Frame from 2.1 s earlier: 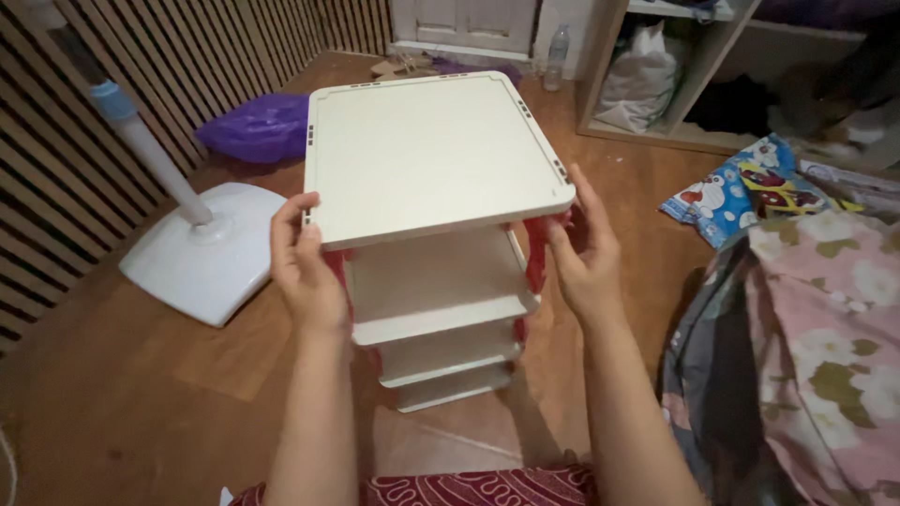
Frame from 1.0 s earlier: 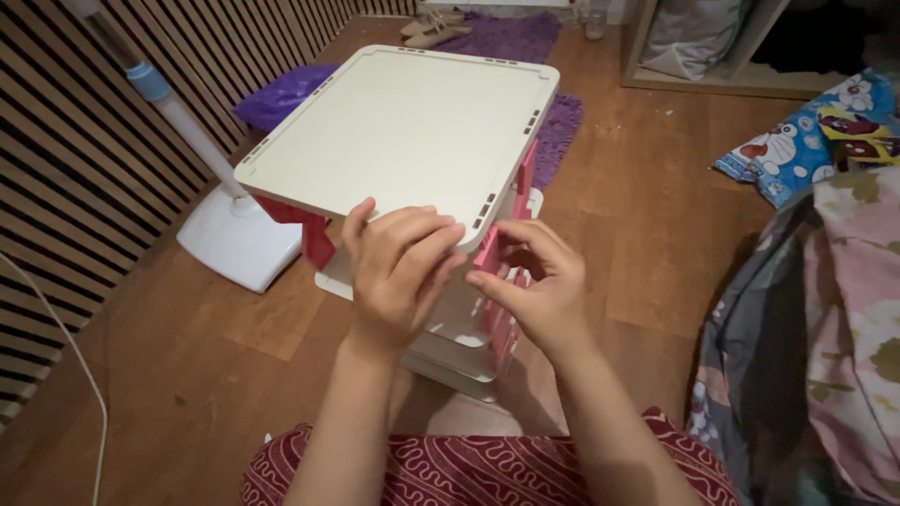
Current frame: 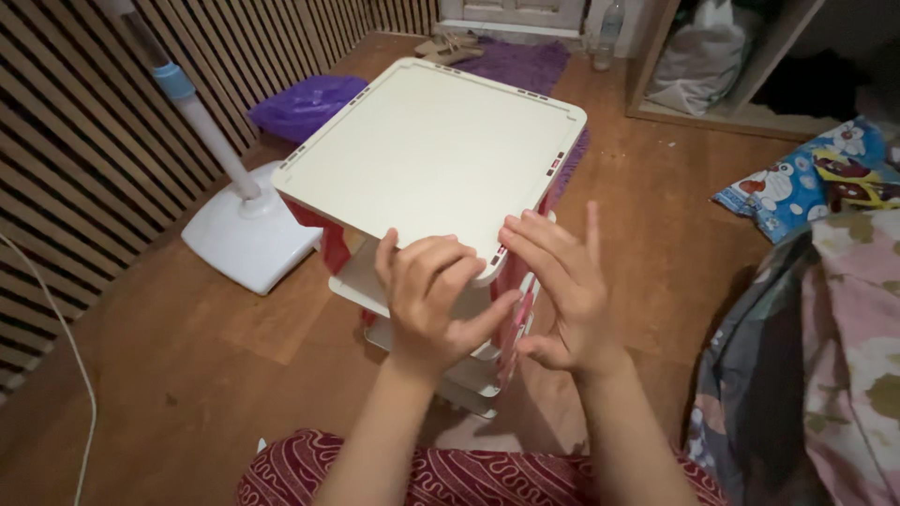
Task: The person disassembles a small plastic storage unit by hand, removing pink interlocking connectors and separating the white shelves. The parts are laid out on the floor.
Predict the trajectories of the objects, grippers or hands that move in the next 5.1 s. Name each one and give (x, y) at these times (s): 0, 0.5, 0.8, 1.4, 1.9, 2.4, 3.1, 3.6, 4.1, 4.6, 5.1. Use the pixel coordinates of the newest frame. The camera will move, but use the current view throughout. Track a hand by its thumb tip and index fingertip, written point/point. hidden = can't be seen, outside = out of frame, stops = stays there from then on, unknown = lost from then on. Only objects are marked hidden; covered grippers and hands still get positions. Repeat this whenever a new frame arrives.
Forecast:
white and pink plastic shelf rack: (429, 218) (418, 222) (434, 224) (433, 220) (431, 218) (438, 217) (466, 207) stops
left hand: (513, 287)/(477, 264) (454, 276)/(425, 269) (407, 276)/(375, 263) (366, 255)/(331, 227) (356, 234)/(309, 209) (336, 162)/(301, 133) (430, 247)/(428, 228) (432, 242)/(427, 223) (431, 246)/(430, 227) (433, 250)/(434, 231) (449, 245)/(443, 220)
right hand: (511, 340)/(506, 230) (554, 240)/(584, 194) (523, 248)/(529, 216) (436, 279)/(474, 214) (535, 236)/(541, 201) (474, 261)/(499, 225) (454, 278)/(475, 238) (451, 282)/(471, 246) (449, 284)/(470, 247) (452, 283)/(474, 247) (535, 234)/(584, 196)

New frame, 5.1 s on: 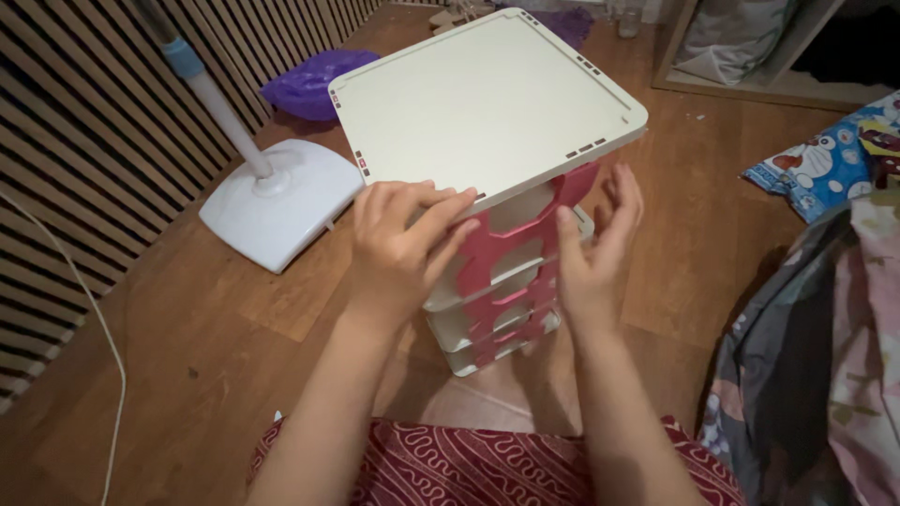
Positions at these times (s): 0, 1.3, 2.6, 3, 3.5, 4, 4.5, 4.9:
white and pink plastic shelf rack: (489, 183) (468, 184) (474, 185) (478, 185) (476, 183) (476, 175) (475, 190) (458, 177)
left hand: (472, 225)/(466, 198) (521, 223)/(507, 202) (459, 213)/(460, 181) (465, 217)/(465, 187) (470, 225)/(464, 187) (502, 247)/(490, 187) (444, 207)/(425, 184) (496, 225)/(479, 176)
right hand: (563, 214)/(617, 174) (522, 240)/(523, 220) (486, 252)/(517, 212) (486, 254)/(512, 213) (483, 259)/(512, 216) (498, 260)/(518, 218) (589, 206)/(595, 178) (529, 225)/(531, 205)

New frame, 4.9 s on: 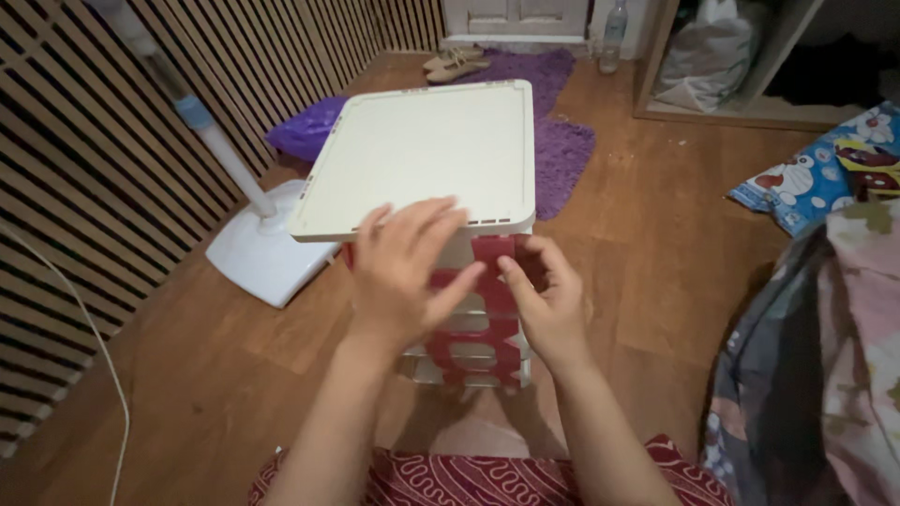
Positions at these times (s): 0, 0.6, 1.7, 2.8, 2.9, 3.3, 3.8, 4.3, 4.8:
white and pink plastic shelf rack: (439, 218) (435, 225) (434, 226) (439, 260) (443, 266) (441, 276) (441, 276) (431, 266) (403, 281)
left hand: (471, 266)/(452, 221) (502, 262)/(491, 239) (499, 257)/(485, 238) (405, 264)/(374, 234) (408, 267)/(373, 232) (402, 327)/(315, 296) (459, 377)/(418, 346) (463, 368)/(443, 354) (435, 332)/(422, 322)
right hand: (506, 263)/(507, 244) (518, 267)/(526, 229) (517, 258)/(529, 238) (504, 265)/(520, 235) (505, 268)/(519, 238) (512, 288)/(526, 234) (545, 348)/(565, 317) (489, 371)/(494, 366) (519, 341)/(522, 315)

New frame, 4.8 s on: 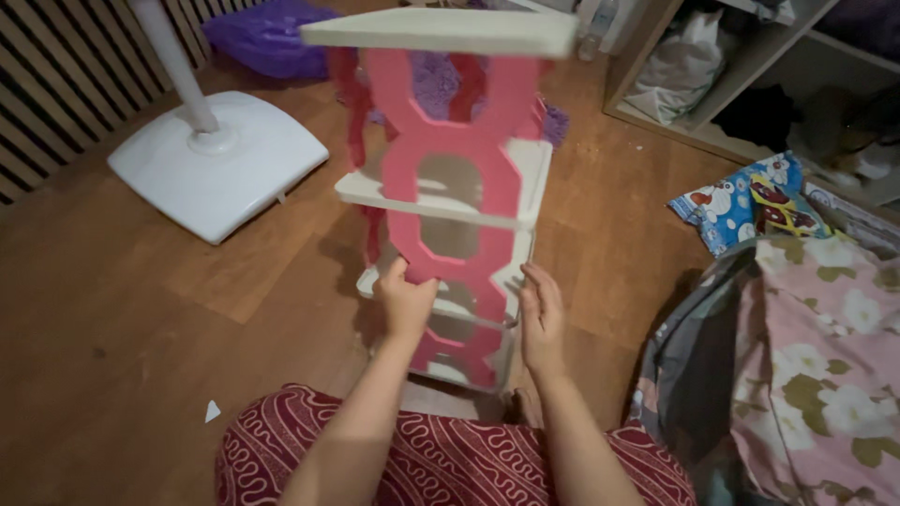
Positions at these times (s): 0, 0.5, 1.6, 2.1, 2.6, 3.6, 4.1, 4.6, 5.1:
white and pink plastic shelf rack: (447, 211) (449, 228) (526, 175) (534, 185) (525, 193) (511, 211) (503, 205) (554, 187) (573, 159)
left hand: (432, 272)/(420, 260) (439, 283)/(428, 277) (476, 282)/(423, 266) (518, 205)/(489, 186) (516, 245)/(479, 224) (391, 261)/(351, 254) (381, 206)/(393, 182) (469, 198)/(423, 123) (448, 175)/(449, 155)
right hand: (524, 289)/(525, 265) (479, 302)/(528, 266) (554, 248)/(566, 235) (574, 252)/(566, 249) (572, 264)/(581, 261) (562, 331)/(561, 305) (555, 253)/(601, 223) (637, 204)/(713, 152) (629, 204)/(666, 162)

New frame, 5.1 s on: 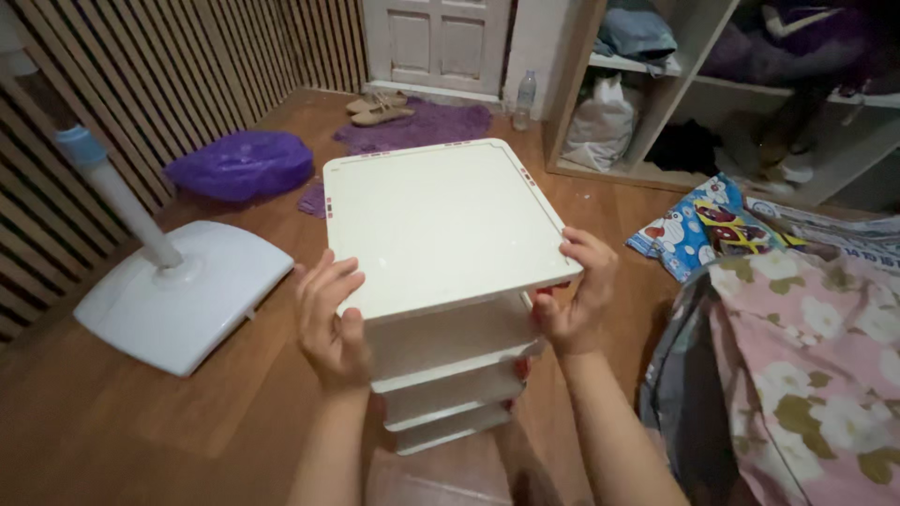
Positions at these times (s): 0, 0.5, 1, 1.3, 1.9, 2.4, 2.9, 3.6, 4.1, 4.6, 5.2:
white and pink plastic shelf rack: (447, 288) (448, 299) (449, 300) (433, 289) (428, 298) (427, 296) (413, 309) (399, 312) (374, 351) (350, 370) (340, 393)
left hand: (356, 306)/(362, 279) (355, 299)/(361, 273) (385, 382)/(360, 360) (344, 353)/(334, 342) (515, 369)/(488, 339) (504, 372)/(498, 357) (517, 324)/(494, 307) (438, 322)/(439, 311) (494, 341)/(484, 325) (511, 386)/(494, 381) (499, 405)/(488, 398)
right hand: (537, 295)/(567, 245) (554, 289)/(568, 243) (552, 364)/(545, 325) (519, 394)/(531, 342) (527, 402)/(520, 339) (533, 394)/(518, 342) (541, 393)/(547, 330) (402, 339)/(428, 289) (493, 304)/(514, 286) (529, 349)/(527, 346) (521, 364)/(519, 380)

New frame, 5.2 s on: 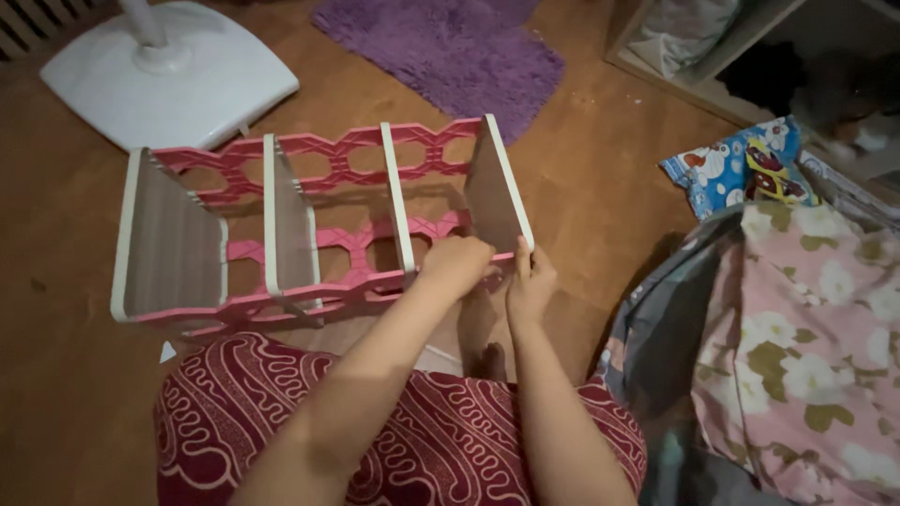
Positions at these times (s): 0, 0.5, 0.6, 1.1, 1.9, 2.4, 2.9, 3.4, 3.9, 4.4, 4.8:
white and pink plastic shelf rack: (330, 225) (324, 232) (319, 232) (325, 230) (329, 234) (320, 225) (350, 226) (385, 214) (391, 212) (479, 196) (486, 194)
left hand: (489, 275)/(480, 266) (484, 283)/(472, 275) (486, 282)/(473, 272) (501, 271)/(506, 262) (499, 274)/(503, 264) (433, 231)/(400, 191) (447, 240)/(404, 202) (454, 242)/(444, 207) (395, 215)/(341, 197) (461, 248)/(451, 210) (419, 331)/(412, 284)
right hand: (523, 239)/(517, 256) (519, 247)/(514, 255) (536, 242)/(522, 245) (520, 254)/(519, 251) (517, 250)/(518, 242) (469, 260)/(484, 221) (453, 282)/(456, 274) (486, 259)/(491, 256) (475, 253)/(484, 221) (465, 262)/(470, 228) (428, 322)/(421, 290)

